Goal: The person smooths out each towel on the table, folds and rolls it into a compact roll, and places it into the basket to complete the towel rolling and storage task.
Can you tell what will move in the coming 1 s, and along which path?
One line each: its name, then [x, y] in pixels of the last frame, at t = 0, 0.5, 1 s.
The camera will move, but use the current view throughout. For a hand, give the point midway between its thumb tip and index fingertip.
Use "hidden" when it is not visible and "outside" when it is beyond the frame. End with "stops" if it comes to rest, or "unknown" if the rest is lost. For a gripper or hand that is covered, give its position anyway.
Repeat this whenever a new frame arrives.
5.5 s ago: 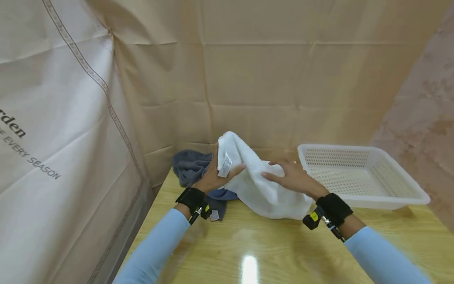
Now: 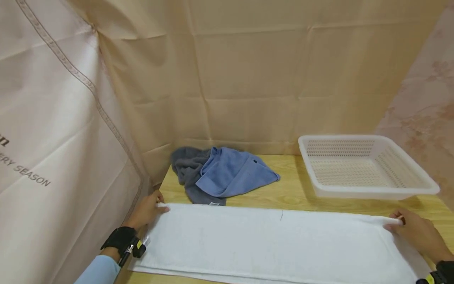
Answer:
white towel: [275, 245] [271, 244] [301, 238]
left hand: [166, 207] [177, 203] [230, 196]
right hand: [387, 224] [342, 214] [233, 208]

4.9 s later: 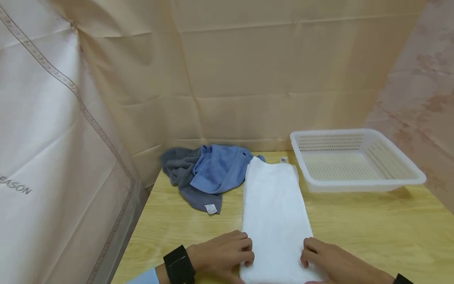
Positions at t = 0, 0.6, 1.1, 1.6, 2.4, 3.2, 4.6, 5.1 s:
white towel: [275, 219] [276, 217] [276, 214] [275, 213] [275, 205] [275, 201] [273, 204] [272, 205]
left hand: [248, 276] [253, 264] [252, 254] [251, 254] [251, 232] [253, 226] [251, 219] [249, 213]
right hand: [303, 274] [310, 268] [309, 255] [306, 258] [304, 231] [300, 229] [300, 222] [300, 217]

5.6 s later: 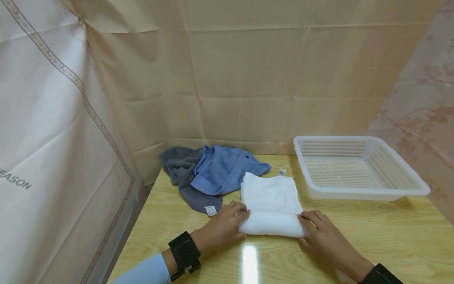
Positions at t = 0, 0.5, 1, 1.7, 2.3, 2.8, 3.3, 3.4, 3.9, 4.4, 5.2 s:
white towel: [272, 209] [272, 209] [270, 213] [268, 213] [270, 215] [265, 214] [264, 214] [264, 216] [264, 217] stops
left hand: [249, 224] [247, 215] [247, 213] [247, 219] [246, 209] [247, 216] [247, 214] [247, 212] [253, 220] stops
right hand: [300, 226] [297, 223] [296, 218] [292, 220] [293, 215] [290, 215] [285, 217] [283, 218] [280, 218] [279, 218] [278, 222]

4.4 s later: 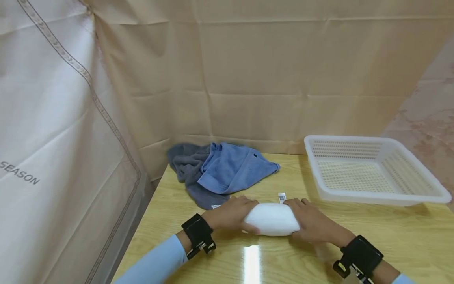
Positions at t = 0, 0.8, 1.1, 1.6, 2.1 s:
left hand: [261, 221] [259, 221] [259, 219] [257, 220] [256, 206]

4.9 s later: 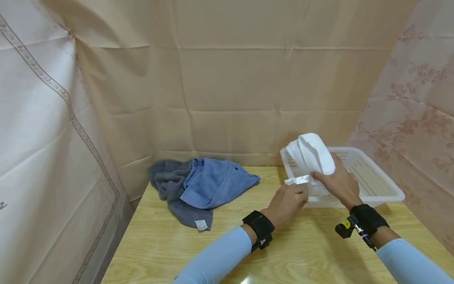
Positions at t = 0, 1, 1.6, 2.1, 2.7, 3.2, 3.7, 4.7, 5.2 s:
white towel: [311, 159] [310, 163] [308, 165] [308, 167] [307, 168] [306, 168] [305, 169] [302, 171] [300, 172]
right hand: [321, 162] [321, 167] [320, 170] [320, 171] [319, 173] [317, 173] [315, 175] [312, 176] [309, 177]

